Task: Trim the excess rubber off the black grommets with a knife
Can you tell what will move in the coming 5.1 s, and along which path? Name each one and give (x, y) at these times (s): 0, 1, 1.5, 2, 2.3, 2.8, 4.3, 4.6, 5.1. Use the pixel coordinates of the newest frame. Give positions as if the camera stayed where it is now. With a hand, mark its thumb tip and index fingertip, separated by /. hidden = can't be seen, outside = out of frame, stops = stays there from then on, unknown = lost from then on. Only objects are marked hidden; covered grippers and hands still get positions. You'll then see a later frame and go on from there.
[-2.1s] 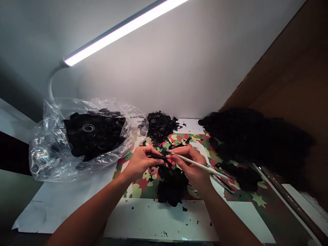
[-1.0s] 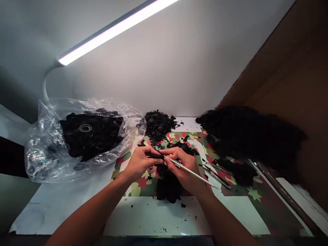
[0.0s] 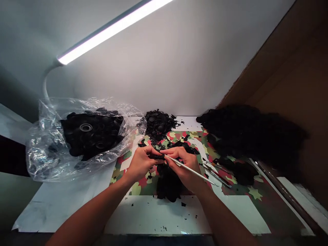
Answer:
white-handled craft knife: (189, 169) (191, 159) (187, 172) (176, 184) (183, 171) (201, 149) (199, 164) (176, 168) (182, 157)
left hand: (166, 161)/(160, 158) (166, 163)/(163, 157) (160, 157)/(160, 156) (154, 158)/(159, 156) (159, 156)/(160, 152) (103, 116)/(102, 111) (171, 154)/(167, 134) (167, 151)/(168, 137) (166, 153)/(166, 148)
right hand: (168, 156)/(168, 161) (176, 146)/(178, 152) (166, 160)/(164, 164) (164, 161)/(159, 164) (170, 154)/(166, 153) (184, 143)/(187, 148) (186, 149)/(180, 146) (171, 154)/(171, 147) (174, 148)/(171, 147)

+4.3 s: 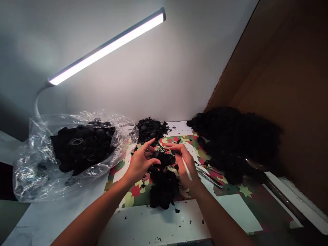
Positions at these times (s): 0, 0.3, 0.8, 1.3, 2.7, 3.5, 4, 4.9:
white-handled craft knife: (186, 167) (166, 174) (171, 162) (159, 180) (157, 177) (171, 155) (159, 172) (164, 161)
black rubber grommet: (163, 156) (158, 155) (157, 158) (154, 161) (153, 162) (155, 158) stops
left hand: (161, 160)/(157, 140) (157, 158)/(158, 143) (156, 160)/(156, 154) (156, 164)/(157, 160) (154, 161)/(154, 159) (156, 159)/(157, 153) (156, 159)/(158, 150) (156, 164)/(154, 144)
right hand: (174, 153)/(168, 152) (160, 160)/(160, 153) (163, 154)/(160, 153) (158, 160)/(158, 168) (160, 159)/(156, 162) (160, 154)/(161, 159) (160, 157)/(160, 162) (160, 156)/(157, 152)

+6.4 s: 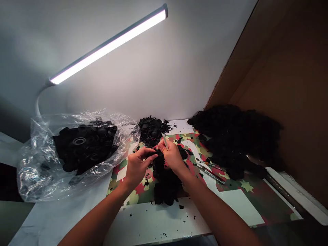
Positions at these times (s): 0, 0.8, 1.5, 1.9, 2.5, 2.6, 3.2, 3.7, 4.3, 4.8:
white-handled craft knife: (166, 143) (161, 153) (157, 164) (181, 148) (183, 162) (184, 167) (179, 173) (186, 151) (183, 175) (179, 179)
left hand: (156, 155)/(155, 153) (159, 162)/(157, 158) (157, 158)/(158, 157) (160, 160)/(157, 153) (156, 154)/(153, 148) (156, 154)/(153, 148) (158, 157)/(154, 154) (153, 156)/(153, 151) (156, 154)/(154, 150) (157, 157)/(156, 154)

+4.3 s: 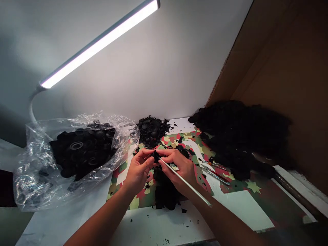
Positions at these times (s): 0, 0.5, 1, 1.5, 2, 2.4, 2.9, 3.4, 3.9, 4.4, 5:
white-handled craft knife: (183, 180) (179, 184) (187, 154) (184, 171) (185, 166) (183, 172) (186, 178) (191, 172) (182, 145) (174, 151) hidden
left hand: (154, 158)/(153, 153) (156, 160)/(155, 157) (151, 155)/(152, 152) (160, 163)/(147, 142) (153, 156)/(145, 142) (160, 165)/(148, 140) (159, 164)/(157, 153) (150, 157)/(153, 148) (87, 133)/(85, 128) (162, 154)/(160, 142) (159, 156)/(157, 146)
right hand: (162, 161)/(162, 165) (162, 161)/(159, 166) (174, 150)/(177, 155) (162, 156)/(164, 164) (162, 155)/(170, 164) (161, 156)/(165, 165) (163, 156)/(165, 166) (169, 150)/(174, 164) (175, 138)/(174, 138) (163, 146)/(164, 148) unknown

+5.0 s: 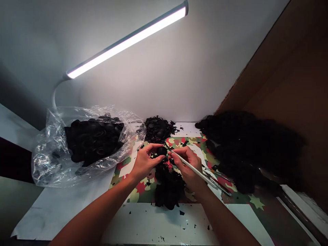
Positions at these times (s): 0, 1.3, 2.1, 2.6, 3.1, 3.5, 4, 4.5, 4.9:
white-handled craft knife: hidden (170, 169) (183, 147) (199, 162) (190, 175) (191, 158) (190, 168) (190, 168) (190, 162)
black rubber grommet: (162, 152) (167, 159) (164, 158) (165, 158) (162, 160) stops
left hand: (164, 156)/(163, 146) (167, 161)/(169, 156) (162, 158)/(163, 157) (164, 161)/(165, 158) (164, 163)/(163, 161) (164, 165)/(165, 162) (162, 160)/(163, 158) (162, 160)/(163, 158) (164, 162)/(163, 159)

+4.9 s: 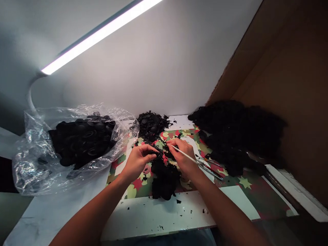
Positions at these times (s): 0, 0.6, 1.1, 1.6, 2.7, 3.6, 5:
white-handled craft knife: (183, 154) (193, 152) (189, 159) (188, 148) (218, 143) (164, 162) (185, 165)
left hand: (158, 156)/(157, 154) (157, 150)/(156, 143) (159, 153)/(156, 146) (161, 156)/(158, 152) (158, 154)/(156, 146) (161, 157)/(155, 148) (156, 153)/(151, 141)
right hand: (168, 145)/(168, 150) (170, 145)/(172, 151) (165, 149)/(165, 154) (175, 140)/(174, 145) (192, 132)/(195, 138) (166, 151)/(164, 156) (163, 155)/(163, 157)

